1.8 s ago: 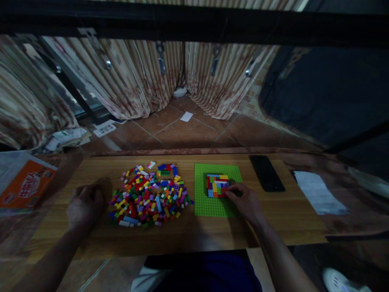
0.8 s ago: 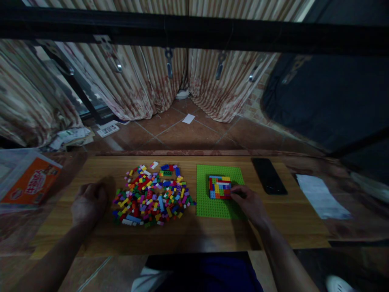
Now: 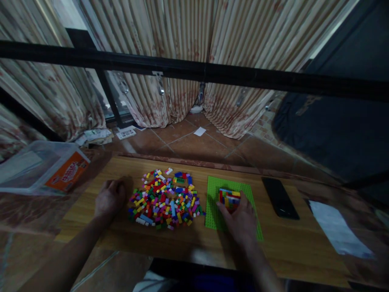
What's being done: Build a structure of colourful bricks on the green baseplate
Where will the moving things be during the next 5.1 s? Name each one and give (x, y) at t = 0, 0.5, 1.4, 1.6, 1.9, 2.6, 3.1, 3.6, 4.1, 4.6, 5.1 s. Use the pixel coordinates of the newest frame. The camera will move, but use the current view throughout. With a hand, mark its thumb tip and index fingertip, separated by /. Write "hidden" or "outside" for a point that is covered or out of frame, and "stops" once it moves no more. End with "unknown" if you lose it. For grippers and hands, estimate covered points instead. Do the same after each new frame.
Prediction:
green baseplate with brick structure: (233, 208) (237, 205) (238, 211) (236, 214) (231, 212) (231, 210) (226, 212) (222, 210) (228, 210) stops
long light blue brick: (173, 208) (173, 208) (173, 208) (173, 208) (173, 208) (173, 208) (173, 208) (173, 208) (173, 208) (173, 208) (187, 202)
right hand: (221, 203)/(242, 193) (229, 206)/(239, 188) (251, 223)/(232, 197) (249, 228)/(228, 199) (243, 227)/(223, 199) (244, 224)/(223, 197) (239, 226)/(219, 199) (236, 223)/(215, 197) (237, 219)/(219, 196) (176, 221)/(171, 199) (185, 213)/(183, 195)

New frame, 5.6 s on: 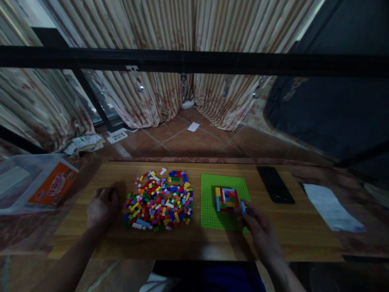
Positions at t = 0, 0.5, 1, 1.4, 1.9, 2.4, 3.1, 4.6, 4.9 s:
long light blue brick: (243, 208) (252, 202) (245, 199) (239, 206) (223, 186) stops
right hand: (243, 211)/(240, 202) (254, 205)/(251, 205) (248, 202)/(246, 201) (244, 208)/(240, 207) (228, 187)/(222, 188) (225, 188)/(220, 191) (224, 189)/(220, 192) (218, 186)/(218, 191) (219, 188)/(219, 192)

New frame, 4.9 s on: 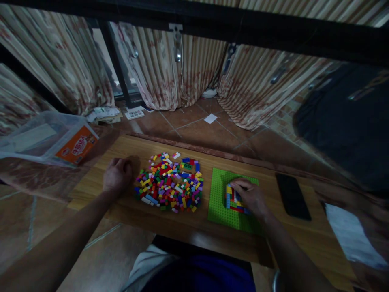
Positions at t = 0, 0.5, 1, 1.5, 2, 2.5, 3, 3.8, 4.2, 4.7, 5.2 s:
dark blue brick: (198, 167) (198, 167) (198, 167) (198, 167) (198, 167) (197, 167) (222, 188) (231, 189) stops
right hand: (231, 184)/(230, 188) (238, 180)/(231, 183) (238, 185)/(233, 186) (240, 185)/(235, 184) (205, 172)/(204, 170) (197, 169)/(196, 165) (225, 193)/(223, 182) (231, 193)/(231, 188) (230, 193)/(230, 188) (229, 194)/(230, 188) (233, 196)/(232, 189)

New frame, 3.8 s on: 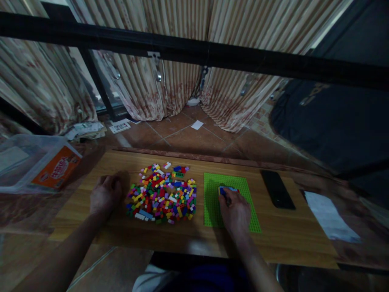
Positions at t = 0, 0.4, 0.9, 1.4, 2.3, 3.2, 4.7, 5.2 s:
right hand: (224, 195)/(223, 191) (222, 196)/(222, 191) (222, 197)/(221, 191) (225, 198)/(224, 191) (231, 207)/(221, 197) (191, 190)/(188, 187) (178, 187)/(177, 188) (181, 188)/(180, 183)

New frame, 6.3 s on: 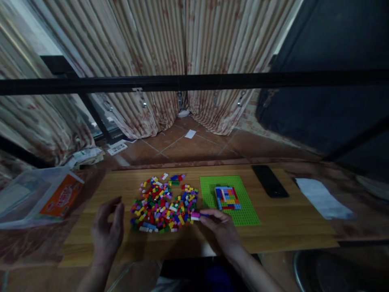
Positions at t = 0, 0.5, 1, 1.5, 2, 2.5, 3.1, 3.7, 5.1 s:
long white brick: (196, 218) (197, 243) (197, 248) (198, 255) (185, 246) (183, 243) (182, 248) (181, 248) (182, 244)
magenta and blue brick piece: (198, 215) (198, 237) (199, 241) (201, 222) (203, 207) (196, 208) hidden hidden hidden
dark green brick: (176, 182) (176, 182) (176, 182) (176, 182) (176, 182) (176, 182) (176, 182) (176, 185) (240, 187)
left hand: (126, 207)/(126, 202) (196, 242)/(198, 244) (197, 243)/(198, 251) (202, 248)/(200, 261) (186, 239)/(187, 251) (184, 236)/(182, 240) (183, 238)/(184, 240) (182, 237)/(183, 240) (184, 235)/(179, 233)
right hand: (200, 219)/(201, 214) (202, 244)/(199, 243) (202, 245)/(199, 248) (199, 245)/(199, 251) (200, 207)/(198, 207) (199, 209)/(195, 202) (194, 215)/(189, 213) (179, 187)/(177, 184) (244, 186)/(239, 187)

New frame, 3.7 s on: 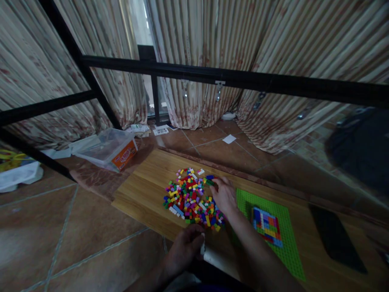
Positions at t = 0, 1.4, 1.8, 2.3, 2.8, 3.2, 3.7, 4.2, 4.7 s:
dark green brick: (210, 182) (289, 219) (276, 212) (276, 213) stops
left hand: (207, 235)/(205, 238) (210, 234)/(201, 229) (211, 235)/(201, 228) (210, 236)/(200, 229) (207, 236)/(199, 229) (208, 236)/(201, 230) (212, 236)/(204, 232) (212, 239)/(206, 235) (212, 237)/(207, 235)
right hand: (213, 186)/(211, 182) (298, 221)/(285, 218) (283, 211)/(272, 211) (282, 212)/(273, 220) (278, 218)/(269, 211) (277, 216)/(267, 212) (275, 216)/(267, 212) (295, 211)/(277, 211) (274, 211)/(267, 214)

